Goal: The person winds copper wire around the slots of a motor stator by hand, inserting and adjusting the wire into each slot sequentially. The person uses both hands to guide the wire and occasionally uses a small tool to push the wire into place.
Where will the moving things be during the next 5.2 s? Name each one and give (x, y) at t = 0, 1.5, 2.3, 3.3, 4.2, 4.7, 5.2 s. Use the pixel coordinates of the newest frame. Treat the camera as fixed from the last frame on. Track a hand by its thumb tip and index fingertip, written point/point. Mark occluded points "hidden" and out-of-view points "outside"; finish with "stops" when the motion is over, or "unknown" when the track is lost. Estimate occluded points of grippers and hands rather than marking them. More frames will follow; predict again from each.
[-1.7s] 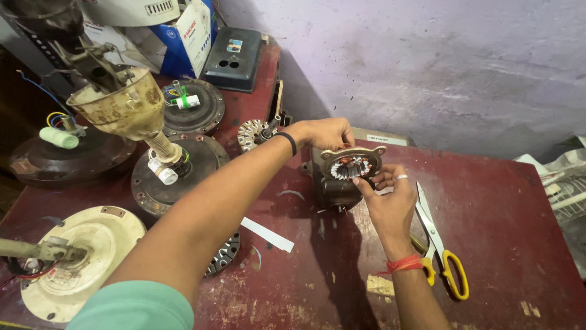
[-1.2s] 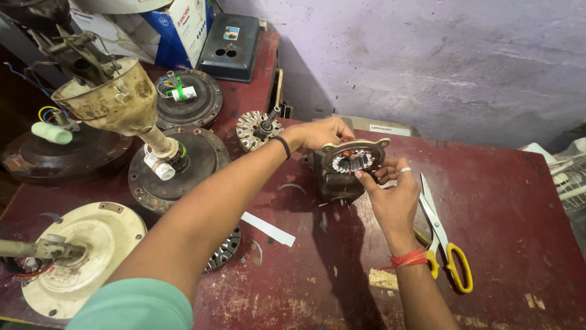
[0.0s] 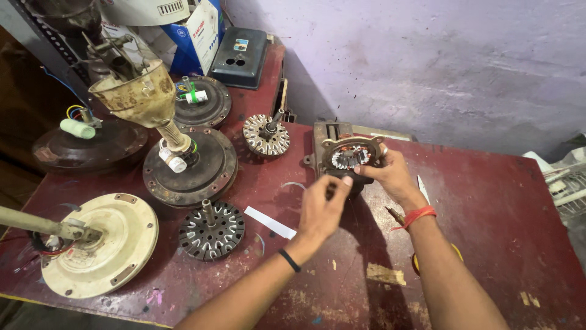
left hand: (345, 181)/(342, 191) (350, 163)/(359, 179) (352, 161)/(366, 179) (349, 168)/(363, 182) (344, 180)/(323, 173) (353, 170)/(345, 154) (354, 172)/(347, 157)
right hand: (357, 170)/(357, 152) (362, 171)/(357, 159) (360, 168)/(357, 153) (360, 168)/(357, 156) (362, 171)/(358, 161) (360, 169)/(359, 155) (358, 164)/(374, 147)

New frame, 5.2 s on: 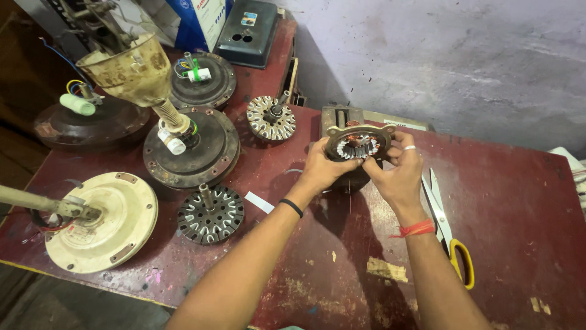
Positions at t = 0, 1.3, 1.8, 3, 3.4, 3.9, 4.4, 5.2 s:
right hand: (366, 154)/(384, 135) (369, 156)/(381, 139) (347, 180)/(354, 180) (397, 312)/(406, 316) (426, 303)/(447, 302) (444, 213)/(475, 182) (406, 187)/(408, 178) (409, 173)/(410, 174)

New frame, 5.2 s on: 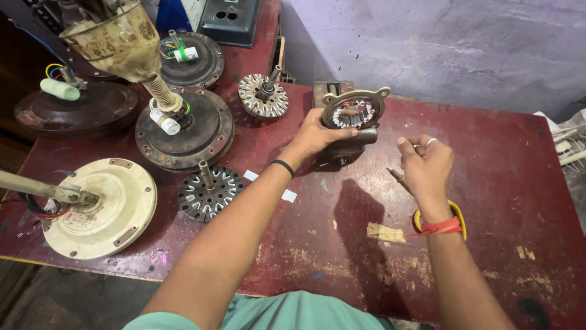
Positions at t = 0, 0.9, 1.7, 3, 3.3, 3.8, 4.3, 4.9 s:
left hand: (355, 134)/(355, 116) (356, 130)/(353, 115) (359, 130)/(355, 115) (353, 122)/(355, 115) (350, 118)/(353, 115) stops
right hand: (402, 139)/(403, 141) (360, 131)/(356, 110) (360, 137)/(364, 127) (350, 134)/(352, 115) (363, 137)/(365, 133) (351, 130)/(354, 126) (352, 135)/(354, 129) (354, 133)/(359, 129)

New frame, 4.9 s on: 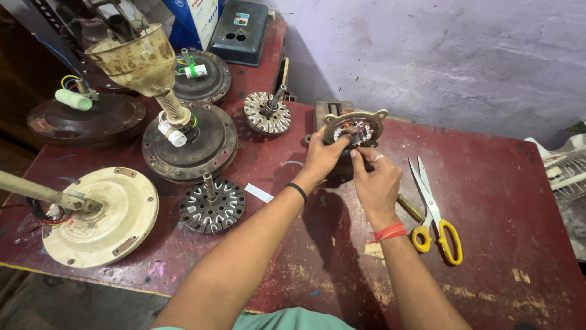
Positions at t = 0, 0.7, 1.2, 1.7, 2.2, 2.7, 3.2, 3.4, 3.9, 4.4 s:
thin copper winding wire: (352, 131) (351, 132) (351, 132) (350, 132) (349, 132) (350, 136) (350, 140) (350, 141) (349, 147) (350, 133)
left hand: (348, 136)/(352, 131) (347, 141)/(352, 133) (347, 142)/(351, 134) (356, 149)/(352, 134) (354, 151)/(354, 136) (349, 161)/(315, 140) (359, 166)/(354, 173) (357, 166)/(357, 172) (351, 177)/(351, 188) (350, 149)/(326, 119)
right hand: (354, 151)/(359, 148) (362, 144)/(360, 149) (361, 145)/(359, 150) (362, 146)/(371, 146) (361, 150)/(359, 133) (362, 152)/(361, 138) (361, 150)/(359, 136) stops

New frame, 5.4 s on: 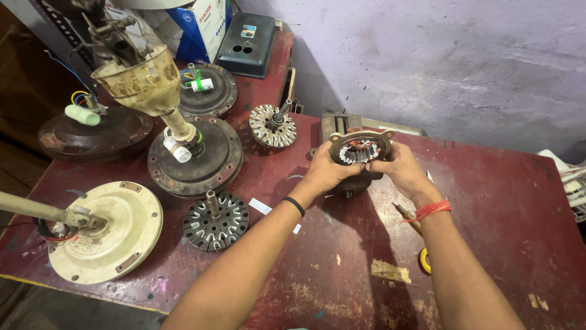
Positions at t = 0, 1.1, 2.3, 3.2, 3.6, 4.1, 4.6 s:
left hand: (361, 166)/(356, 146) (361, 168)/(351, 145) (354, 188)/(361, 199) (359, 164)/(352, 149) (360, 164)/(354, 150) (360, 166)/(355, 145) (361, 168)/(357, 151)

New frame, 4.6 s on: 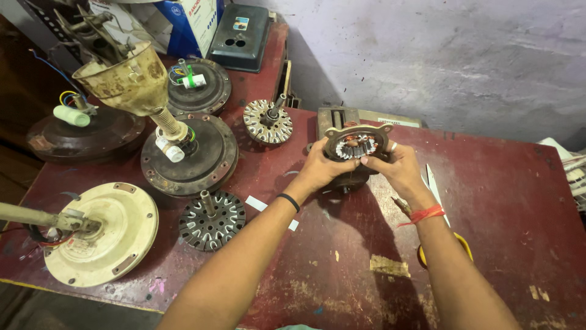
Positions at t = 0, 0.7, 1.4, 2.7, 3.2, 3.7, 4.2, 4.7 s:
left hand: (358, 163)/(354, 145) (357, 161)/(353, 143) (357, 161)/(356, 144) (356, 166)/(356, 150) (324, 139)/(347, 130) (358, 145)/(374, 135) (357, 144)/(367, 136) (358, 140)/(365, 137)
right hand: (365, 160)/(362, 146) (355, 180)/(367, 176) (406, 237)/(402, 228) (366, 157)/(382, 144) (367, 158)/(377, 149) stops

